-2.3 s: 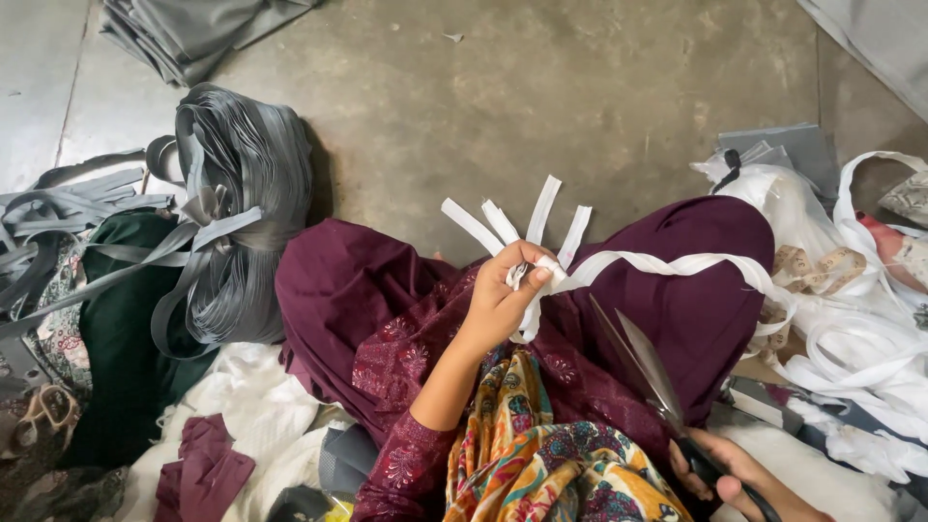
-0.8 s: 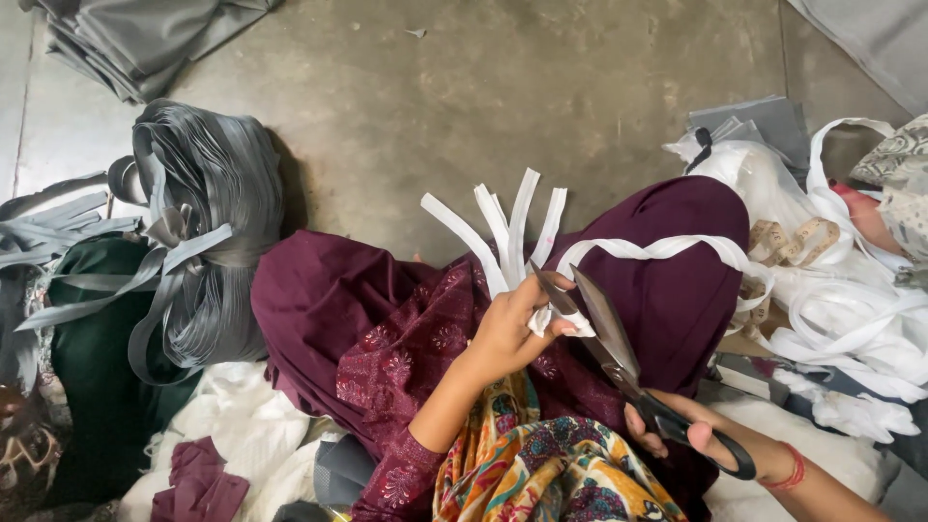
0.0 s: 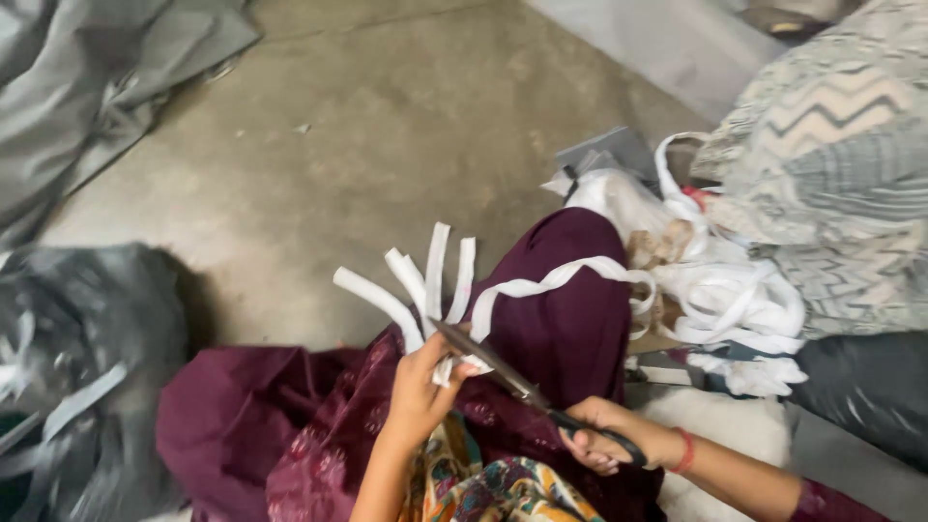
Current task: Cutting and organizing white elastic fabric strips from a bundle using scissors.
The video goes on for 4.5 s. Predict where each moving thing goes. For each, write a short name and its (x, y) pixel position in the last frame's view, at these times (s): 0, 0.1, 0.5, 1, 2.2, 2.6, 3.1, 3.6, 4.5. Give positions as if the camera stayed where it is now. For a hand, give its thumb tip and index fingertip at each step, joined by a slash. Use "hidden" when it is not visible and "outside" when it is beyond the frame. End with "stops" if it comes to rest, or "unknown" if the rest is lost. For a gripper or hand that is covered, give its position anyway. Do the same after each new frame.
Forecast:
large black-handled scissors: (536, 402) (536, 398) (558, 433) (540, 442) stops
bunch of cut white strips: (428, 322) (430, 318) (421, 320) (416, 331) (401, 361) (380, 374) (447, 341) (315, 367) (426, 340)
long white elastic strip: (558, 274) (562, 273) (560, 276) (551, 276) (541, 303) (618, 285) (594, 301) (526, 314) (589, 315)
left hand: (472, 363)/(465, 336) (457, 360)/(453, 338) (401, 338)/(399, 325) (410, 354)/(408, 344) (302, 361)/(326, 351) (248, 369)/(274, 365) (483, 350)/(496, 343) (186, 382)/(211, 363) (493, 374)/(492, 362)
right hand: (570, 441)/(588, 451) (572, 439)/(591, 449) (612, 473)/(619, 450) (473, 384)/(468, 348) (591, 306)/(599, 293) (759, 235)/(752, 258) (513, 346)/(498, 338) (756, 268)/(739, 251) (457, 328)/(442, 333)

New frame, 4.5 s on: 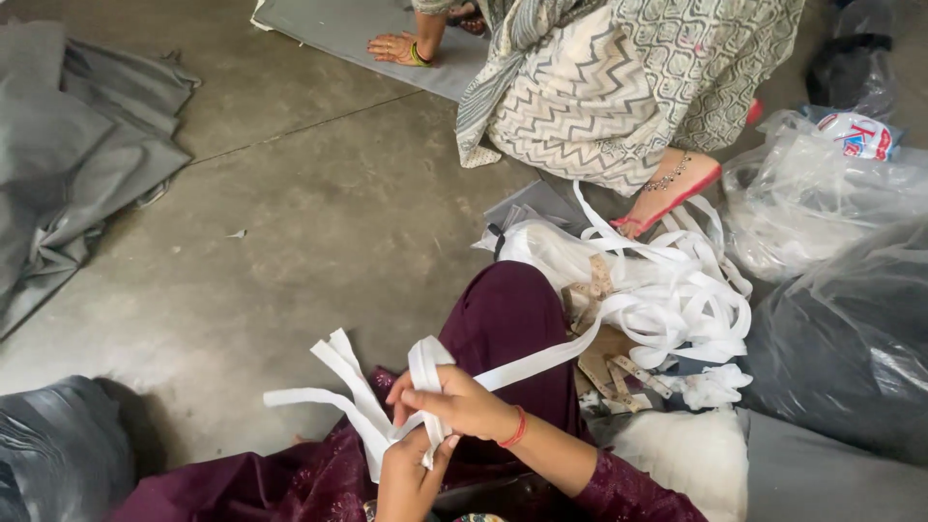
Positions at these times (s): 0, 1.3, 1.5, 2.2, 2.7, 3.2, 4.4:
bunch of cut white strips: (380, 418) (375, 412) (377, 400) (373, 429) (362, 433) (361, 442) (261, 495)
long white elastic strip: (534, 362) (497, 379) (499, 372) (511, 389) (493, 391) (481, 398) (477, 399)
left hand: (454, 439)/(452, 427) (386, 432)/(398, 408) (385, 424)/(383, 399) (361, 413)/(360, 404) (360, 414)/(358, 402) (362, 422)/(358, 412) (197, 496)/(179, 494)
right hand: (405, 400)/(393, 408) (393, 464)/(380, 424) (396, 449)/(389, 422) (440, 438)/(421, 435) (424, 445)/(425, 464) (407, 471)/(404, 485) (437, 502)/(449, 497)

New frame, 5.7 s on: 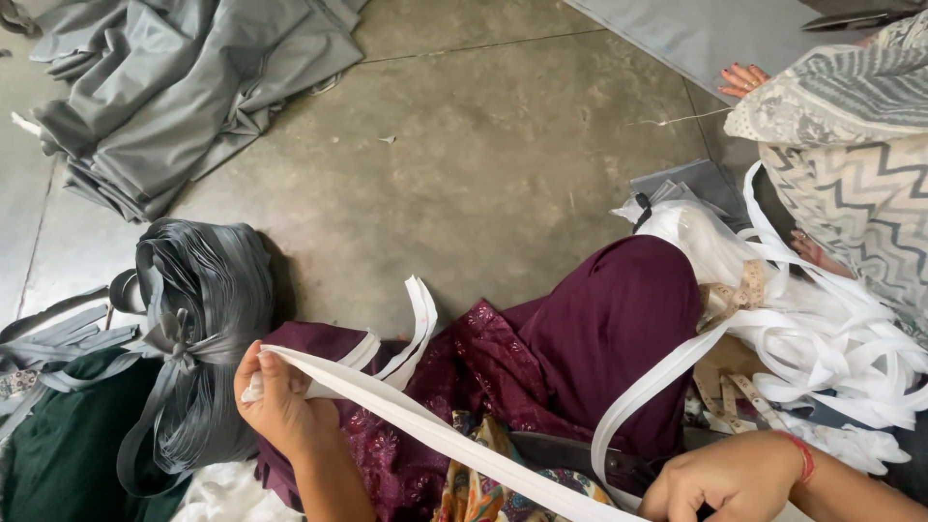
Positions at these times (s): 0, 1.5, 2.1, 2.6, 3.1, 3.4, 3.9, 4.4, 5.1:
bunch of cut white strips: (370, 374) (375, 364) (439, 345) (438, 351) (443, 367) (434, 377) (393, 388) (365, 396) (366, 392)
long white elastic strip: (645, 389) (547, 348) (609, 318) (600, 325) (621, 342) (635, 372) (493, 414) (504, 386) (512, 355)
left hand: (265, 354)/(261, 346) (290, 349)/(286, 343) (490, 384)/(483, 376) (470, 378)/(462, 367) (450, 378)/(444, 367) (408, 372)/(404, 363) (325, 380)/(319, 372) (266, 386)/(262, 382) (269, 383)/(266, 380)
right hand: outside/(721, 516) (752, 347)/(761, 351) (486, 385)/(486, 368) (478, 390)/(491, 376) (495, 430)/(512, 430) (494, 469)/(492, 459) (560, 446)/(583, 442) (664, 395)/(679, 409) (695, 335)/(718, 348)

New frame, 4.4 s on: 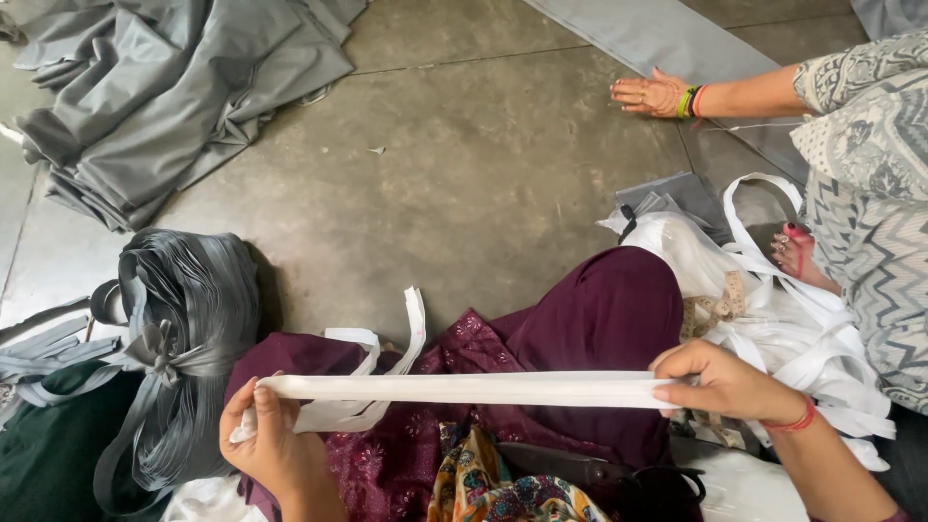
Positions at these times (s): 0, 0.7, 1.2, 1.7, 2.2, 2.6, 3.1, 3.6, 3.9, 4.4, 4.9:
long white elastic strip: (500, 389) (509, 358) (511, 356) (515, 353) (518, 353) (522, 355) (527, 358) (528, 358) (528, 360) (528, 356) (566, 312)
left hand: (262, 388)/(258, 384) (265, 385)/(262, 382) (246, 385)/(243, 385) (247, 382)/(242, 381) (245, 382)/(240, 379) (242, 382)/(236, 380) (236, 382)/(235, 378) (248, 378)/(246, 374) (248, 376)/(246, 374) (254, 375)/(249, 373) (206, 395)/(240, 391)
right hand: (658, 398)/(672, 412) (687, 339)/(709, 352) (713, 339)/(708, 342) (718, 334)/(736, 336) (735, 341)/(730, 329) (742, 347)/(735, 337) (739, 351)/(739, 349) (737, 350)/(734, 345) (733, 348)/(729, 341) (732, 346)/(730, 339) (767, 334)/(756, 332)

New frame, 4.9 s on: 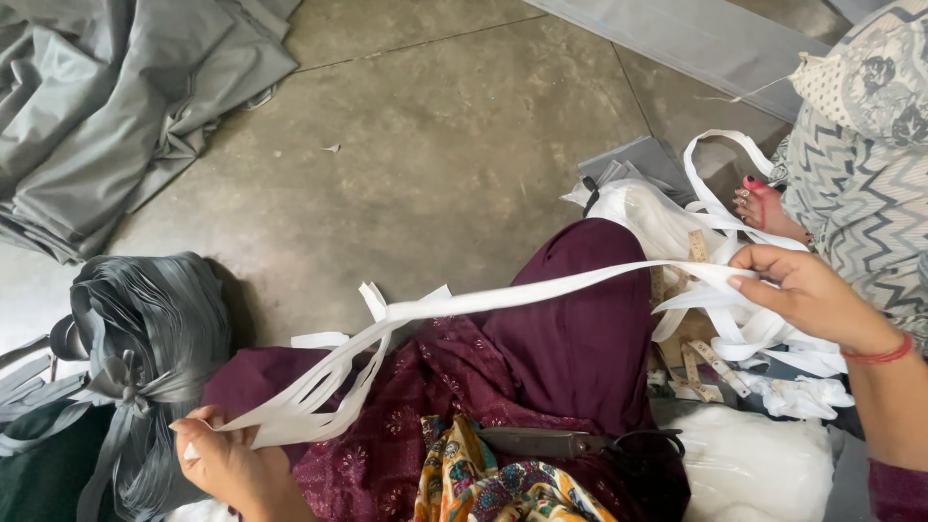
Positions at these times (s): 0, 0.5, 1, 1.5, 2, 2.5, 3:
bunch of cut white strips: (331, 399) (405, 374) (424, 357) (425, 358) (434, 351) (405, 366) (425, 342)
long white elastic strip: (536, 291) (529, 348) (608, 341) (607, 346) (517, 359) (524, 330) (569, 329)
left hand: (174, 427)/(211, 418) (366, 356)/(371, 347) (491, 383)/(486, 369) (495, 408)/(490, 393) (451, 400)/(447, 399) (316, 380)/(310, 376) (387, 344)/(380, 341)
right hand: (732, 287)/(723, 286) (539, 356)/(543, 343) (506, 390)/(514, 373) (505, 406)/(509, 391) (543, 344)/(547, 337) (579, 339)/(588, 324) (649, 486)/(627, 458)

